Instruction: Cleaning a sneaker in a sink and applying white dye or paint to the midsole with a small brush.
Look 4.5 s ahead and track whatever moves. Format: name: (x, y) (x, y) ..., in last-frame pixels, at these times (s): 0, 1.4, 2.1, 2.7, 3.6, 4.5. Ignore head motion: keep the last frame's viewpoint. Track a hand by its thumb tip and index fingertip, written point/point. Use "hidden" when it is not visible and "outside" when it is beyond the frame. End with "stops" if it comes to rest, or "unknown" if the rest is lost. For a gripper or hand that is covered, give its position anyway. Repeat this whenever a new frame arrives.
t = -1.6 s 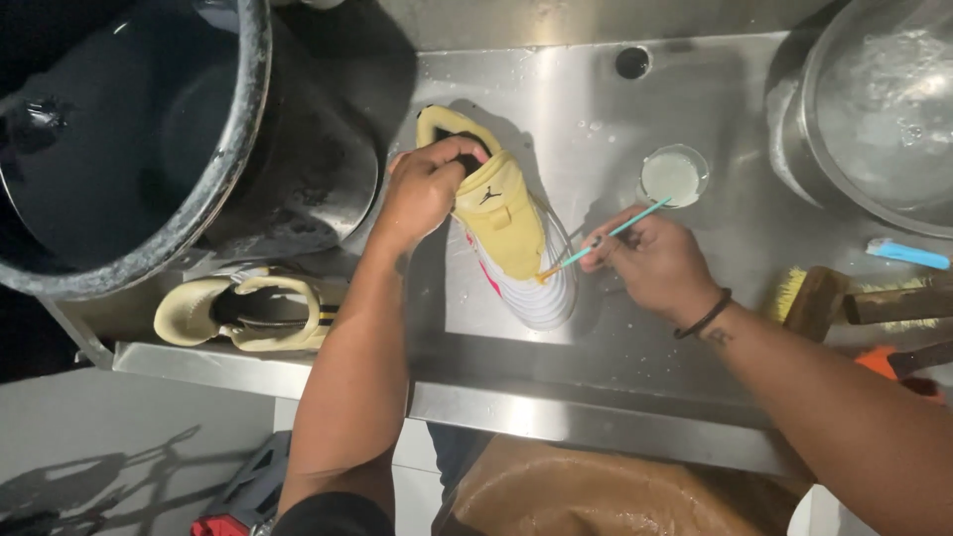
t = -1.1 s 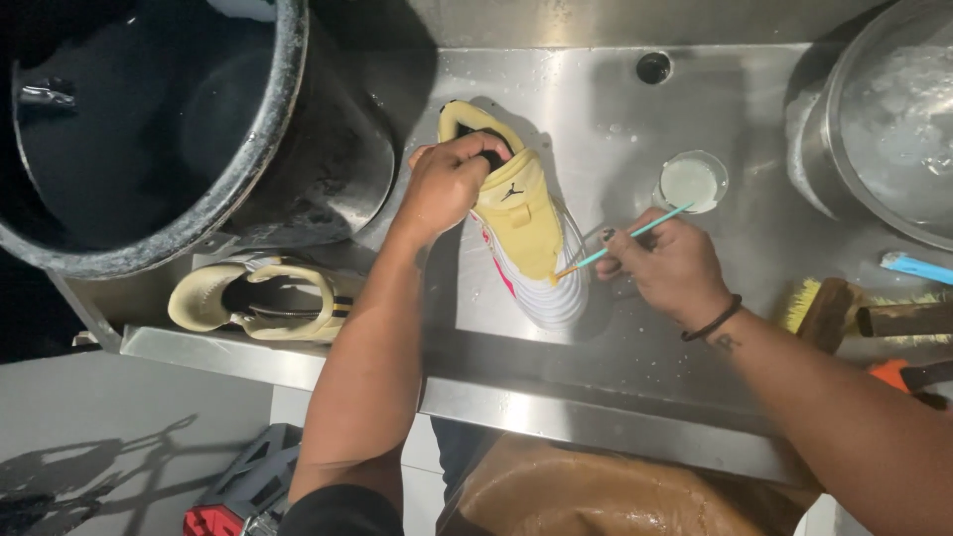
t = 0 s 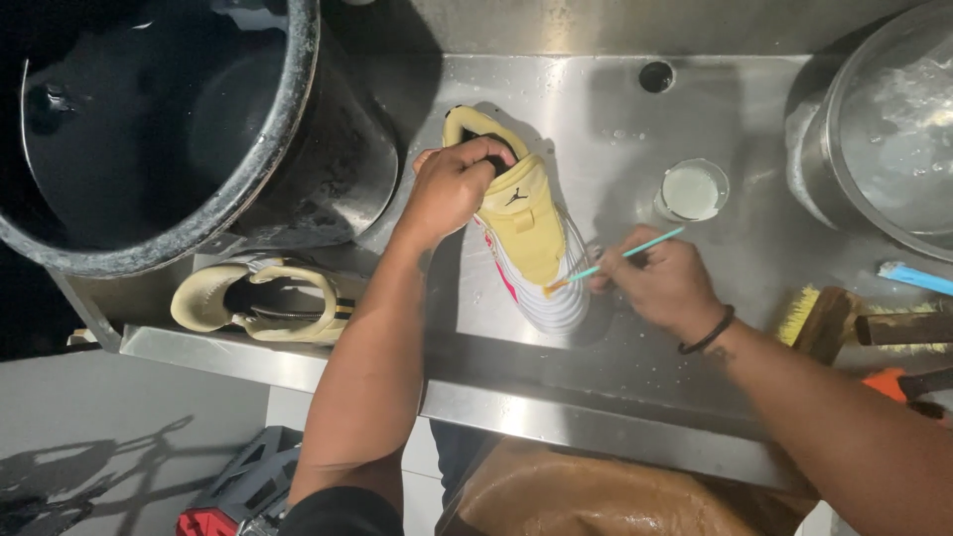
small teal paintbrush: (615, 259) (615, 266) (623, 258) (770, 178) (628, 252) (606, 261)
left hand: (491, 171)/(518, 160) (495, 170)/(519, 164) (491, 171)/(516, 163) (457, 184)/(480, 177) (453, 201)/(489, 172) (460, 201)/(505, 171)
right hand: (598, 255)/(604, 269) (603, 266)/(597, 265) (617, 258)/(610, 260) (751, 176)/(761, 179) (611, 254)/(612, 256) (593, 258)/(598, 255)

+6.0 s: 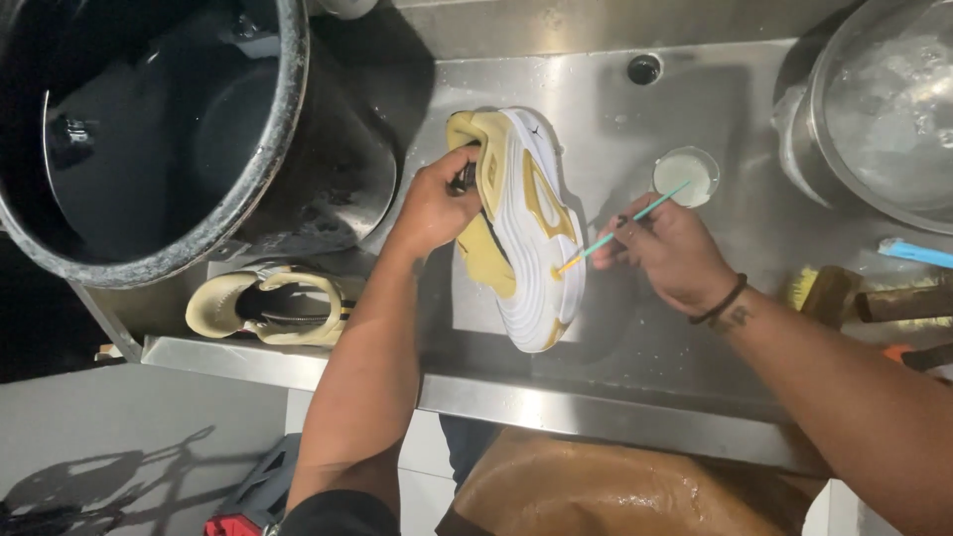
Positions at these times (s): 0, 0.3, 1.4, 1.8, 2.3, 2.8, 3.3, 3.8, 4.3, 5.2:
yellow and white sneaker: (520, 228) (527, 227) (526, 227) (538, 236) stops
small teal paintbrush: (621, 228) (622, 231) (633, 216) (633, 223) (638, 224) (670, 198) (797, 143) (615, 187) (596, 189) (591, 245)
left hand: (480, 184)/(493, 155) (492, 183)/(506, 150) (502, 179)/(509, 150) (515, 186)/(527, 157) (516, 187)/(528, 158) (515, 185)/(527, 157) (516, 190)/(530, 151) (529, 196)/(527, 153) (532, 197)/(529, 152) (527, 190)/(529, 153)
right hand: (613, 222)/(614, 223) (608, 230)/(612, 222) (615, 221)/(608, 223) (621, 217)/(622, 221) (617, 227)/(622, 229) (651, 206)/(650, 203) (764, 141)/(779, 144) (598, 194)/(600, 194) (580, 192)/(583, 191) (576, 242)/(574, 246)

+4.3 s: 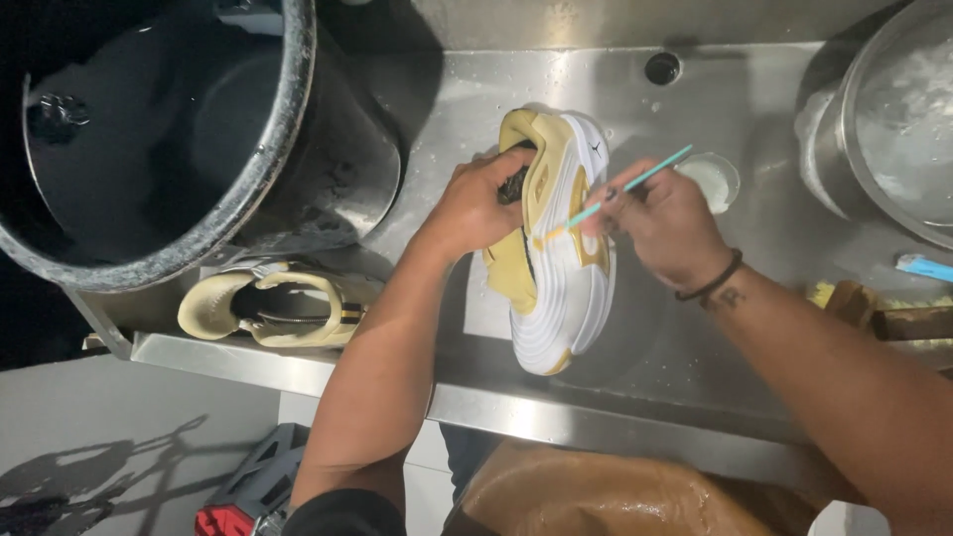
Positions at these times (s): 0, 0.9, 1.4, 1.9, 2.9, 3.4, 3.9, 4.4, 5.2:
small teal paintbrush: (614, 195) (606, 253) (615, 200) (808, 114) (625, 201) (619, 206) (616, 210) (612, 210) (631, 180)
left hand: (546, 200)/(543, 152) (540, 193)/(543, 153) (543, 194)/(545, 151) (523, 199)/(539, 169) (532, 174)/(542, 195) (527, 166)/(531, 204) stops
right hand: (597, 198)/(600, 196) (591, 250)/(588, 254) (608, 186)/(611, 188) (768, 115)/(783, 116) (632, 180)/(633, 189) (619, 189)/(629, 195) (613, 195)/(621, 201) (611, 197)/(618, 199) (619, 173)/(628, 184)

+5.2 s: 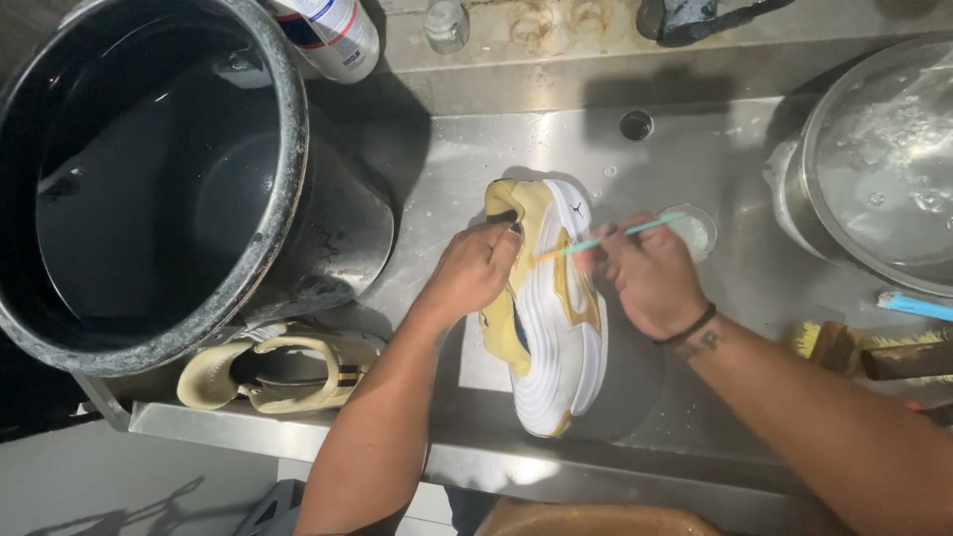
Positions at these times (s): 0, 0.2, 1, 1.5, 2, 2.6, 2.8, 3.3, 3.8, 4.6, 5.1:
small teal paintbrush: (610, 237) (600, 250) (605, 243) (704, 197) (715, 202) (634, 240) (647, 224) (655, 221) (662, 213) (679, 205) (664, 211)
left hand: (510, 229)/(514, 262) (510, 229)/(514, 263) (511, 230)/(515, 263) (511, 231)/(505, 264) (513, 231)/(505, 261) (515, 238)/(513, 281) (516, 240)/(512, 282) stops
right hand: (599, 230)/(608, 240) (600, 236)/(610, 241) (592, 245)/(595, 249) (682, 200)/(688, 203) (703, 196)/(712, 196) (628, 220)/(635, 229) (634, 219)/(637, 226) (635, 223)/(642, 228) (649, 202)/(661, 213) (662, 200)/(666, 210) (651, 203)/(657, 210)

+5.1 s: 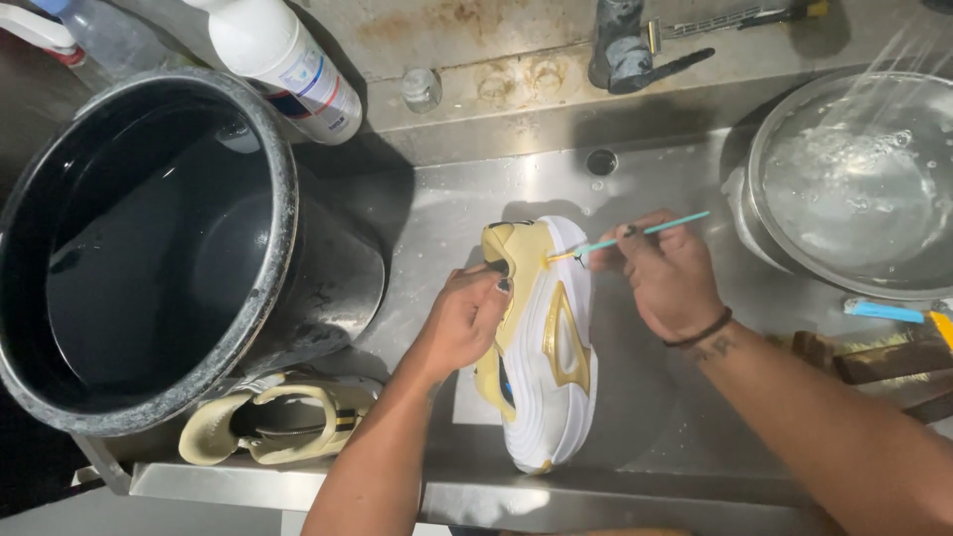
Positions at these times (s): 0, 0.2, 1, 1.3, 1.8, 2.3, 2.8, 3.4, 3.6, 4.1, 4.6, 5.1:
small teal paintbrush: (627, 238) (623, 240) (612, 259) (620, 249) (614, 244) (622, 232) (612, 243) (701, 221) (668, 237) (630, 235) (682, 112) (621, 221)
left hand: (498, 280)/(493, 318) (496, 281)/(494, 317) (495, 280)/(492, 317) (495, 280)/(491, 317) (500, 284)/(495, 318) (505, 284)/(497, 319) (505, 285)/(500, 319) (494, 281)/(480, 308) stops
right hand: (614, 231)/(620, 238) (609, 235)/(615, 244) (605, 239)/(611, 249) (608, 241)/(608, 250) (618, 227)/(615, 244) (613, 214)/(617, 233) (607, 220)/(611, 237) (689, 220)/(702, 223) (661, 243)/(676, 249) (636, 212)/(636, 220) (695, 70)/(695, 87) (612, 210)/(619, 214)

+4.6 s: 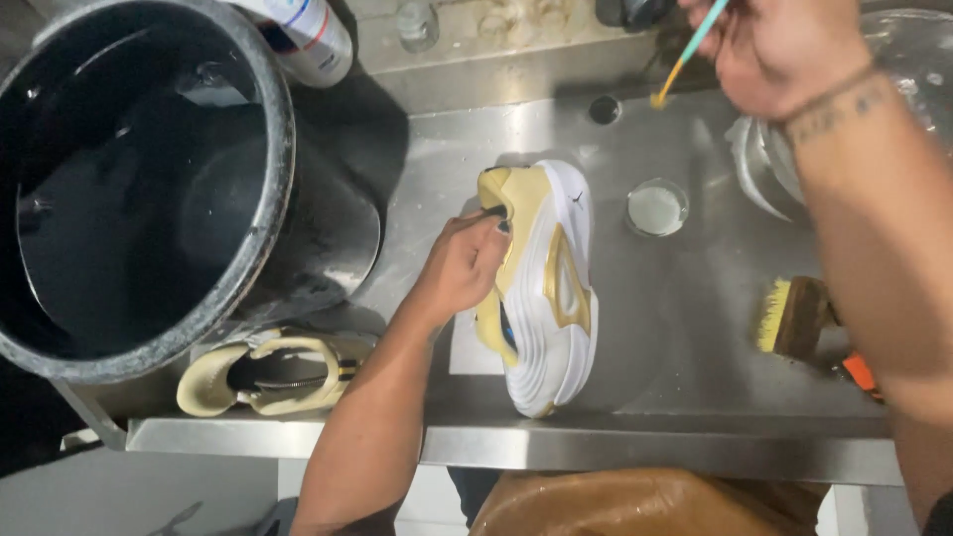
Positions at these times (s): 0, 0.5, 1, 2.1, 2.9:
small teal paintbrush: (697, 39) (628, 159) (612, 175) (588, 216) (568, 240)
left hand: (499, 225)/(479, 254) (508, 223)/(486, 254) (508, 225)/(487, 256) (502, 221)/(500, 259) (501, 221)/(500, 260)
right hand: outside/(713, 8) (620, 147)/(627, 152) (600, 161)/(607, 170) (563, 219)/(569, 228) (567, 225)/(564, 225)

